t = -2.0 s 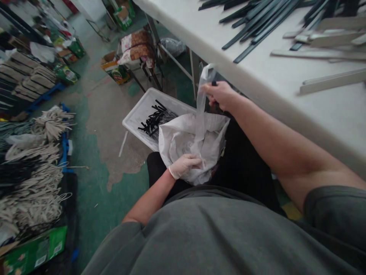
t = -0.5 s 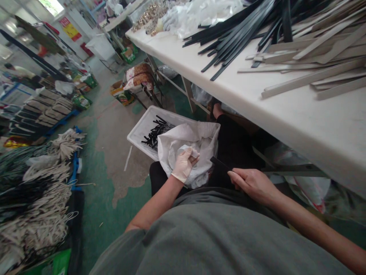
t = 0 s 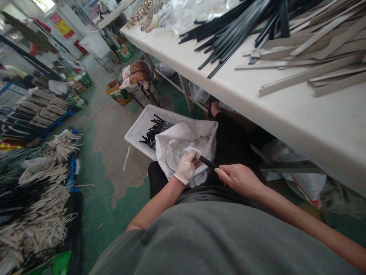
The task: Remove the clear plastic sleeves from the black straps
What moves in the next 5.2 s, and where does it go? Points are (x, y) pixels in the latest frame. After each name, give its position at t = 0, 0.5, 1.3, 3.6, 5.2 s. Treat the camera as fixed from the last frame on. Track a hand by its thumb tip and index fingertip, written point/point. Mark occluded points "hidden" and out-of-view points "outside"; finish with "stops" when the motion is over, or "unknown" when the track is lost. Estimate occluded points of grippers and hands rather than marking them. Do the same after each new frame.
black strap: (209, 163) (204, 157) (135, 184) (163, 204) (174, 125)
clear plastic sleeve: (193, 153) (183, 154) (88, 200) (145, 197) (159, 142)
left hand: (196, 148)/(195, 154) (194, 152)/(193, 156) (103, 191)/(105, 189) (119, 173)/(120, 167) (131, 136)/(135, 136)
right hand: (217, 169)/(224, 182) (218, 166)/(211, 155) (157, 177)/(171, 180) (188, 177)/(192, 185) (190, 89)/(187, 92)

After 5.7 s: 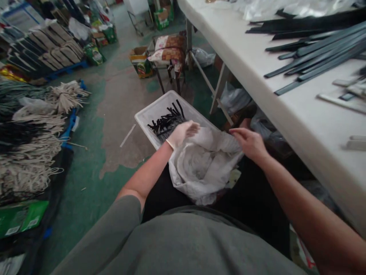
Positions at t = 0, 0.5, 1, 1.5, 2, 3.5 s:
clear plastic sleeve: hidden hidden (201, 168) (218, 178) (247, 169) (222, 161)
left hand: (191, 121)/(196, 126) (210, 154)/(207, 159) (199, 165)/(200, 170) (209, 190)/(210, 181) (215, 172)/(213, 160) (236, 192)/(232, 187)

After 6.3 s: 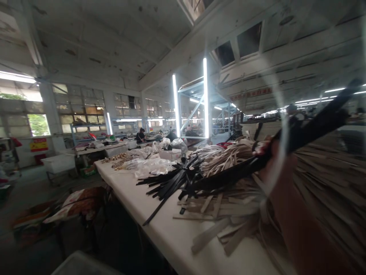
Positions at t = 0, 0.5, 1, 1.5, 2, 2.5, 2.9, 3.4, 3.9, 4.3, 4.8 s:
bunch of black straps: (196, 202) (263, 241) outside outside outside outside outside outside hidden hidden outside

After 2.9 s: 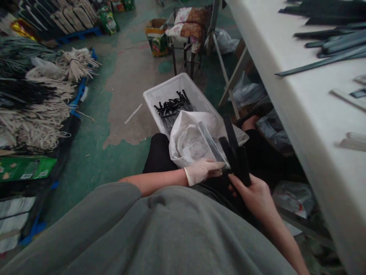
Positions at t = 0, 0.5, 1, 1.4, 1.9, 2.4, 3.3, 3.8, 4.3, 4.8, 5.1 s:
clear plastic sleeve: (212, 144) (212, 145) (100, 119) (158, 150) (159, 149) (158, 150) (171, 184) (180, 185) (182, 171) hidden hidden
bunch of black straps: (238, 159) (242, 154) (184, 170) (180, 151) (185, 153) (196, 145) (239, 134) (218, 128) (307, 123) (260, 89) (261, 130)
black strap: (226, 173) (227, 166) (167, 158) (185, 167) (187, 165) (191, 165) (180, 184) (183, 181) (183, 170) (182, 117) (181, 94)
left hand: (223, 159)/(218, 163) (223, 154)/(216, 159) (157, 151)/(158, 151) (176, 161)/(174, 163) (184, 164)/(184, 167) (180, 162)/(177, 165) (168, 130)/(175, 129) (205, 150)/(210, 159) (176, 146)/(178, 152) unknown
right hand: (230, 177)/(232, 184) (230, 174)/(233, 180) (191, 187)/(193, 191) (184, 167)/(187, 169) (187, 170)/(190, 167) (193, 173)/(191, 171) (223, 158)/(214, 149) (209, 141)/(204, 138) (268, 141)/(270, 142) (245, 95)/(250, 104) (257, 135)/(250, 139)

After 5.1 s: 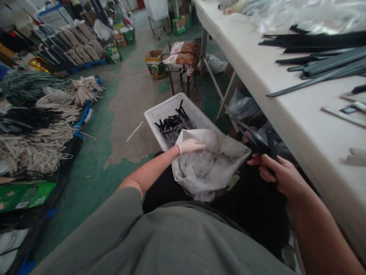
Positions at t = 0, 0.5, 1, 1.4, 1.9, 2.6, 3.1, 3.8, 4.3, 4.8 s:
bunch of black straps: (264, 149) (268, 188) (227, 163) (240, 146) (225, 146) (242, 171) (209, 176) (198, 164) (182, 164) (184, 169)
clear plastic sleeve: hidden hidden (206, 162) (214, 164) (211, 171) (138, 142) (157, 170) (158, 172) (148, 171) (122, 167)
left hand: (204, 142)/(201, 145) (189, 169)/(187, 167) (209, 168)/(210, 151) (214, 177)/(211, 165) (206, 189)/(202, 193) (160, 144)/(161, 145) (175, 162)/(178, 167) (175, 165)/(176, 170) (169, 169)/(171, 171) (140, 169)/(142, 168)
right hand: (261, 154)/(255, 157) (265, 198)/(258, 201) (224, 171)/(217, 168) (224, 157)/(226, 152) (216, 157)/(215, 152) (239, 177)/(235, 186) (208, 188)/(213, 194) (201, 178)/(206, 181) (181, 175)/(187, 178) (179, 185)/(188, 187)

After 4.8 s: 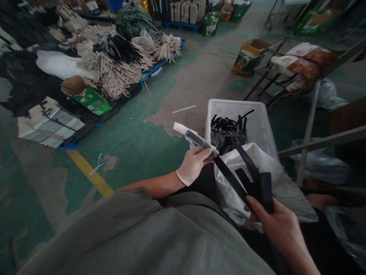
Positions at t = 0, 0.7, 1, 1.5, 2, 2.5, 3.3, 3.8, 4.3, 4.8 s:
bunch of black straps: (259, 187) (261, 192) (253, 186) (255, 191) (266, 199) (267, 197) (265, 201) (262, 196) (281, 211) (319, 227)
clear plastic sleeve: (193, 137) (195, 148) (199, 151) (206, 157) (204, 158) (207, 156) (208, 158) (218, 165) (227, 173) (239, 194)
left hand: (211, 152)/(209, 152) (220, 166)/(217, 168) (224, 168)/(220, 170) (228, 170)/(223, 172) (224, 174)/(218, 175) (229, 174)/(222, 174) (233, 180)/(224, 180) (240, 188)/(231, 186) (243, 196)/(239, 195) (228, 168)/(238, 178)
right hand: (243, 195)/(247, 204) (244, 194)/(246, 199) (241, 192)/(242, 196) (244, 199)/(246, 201) (256, 208)/(257, 213) (253, 203)/(253, 208) (249, 203)/(251, 212) (250, 206)/(248, 211) (264, 223)/(261, 209) (285, 237)/(278, 241)

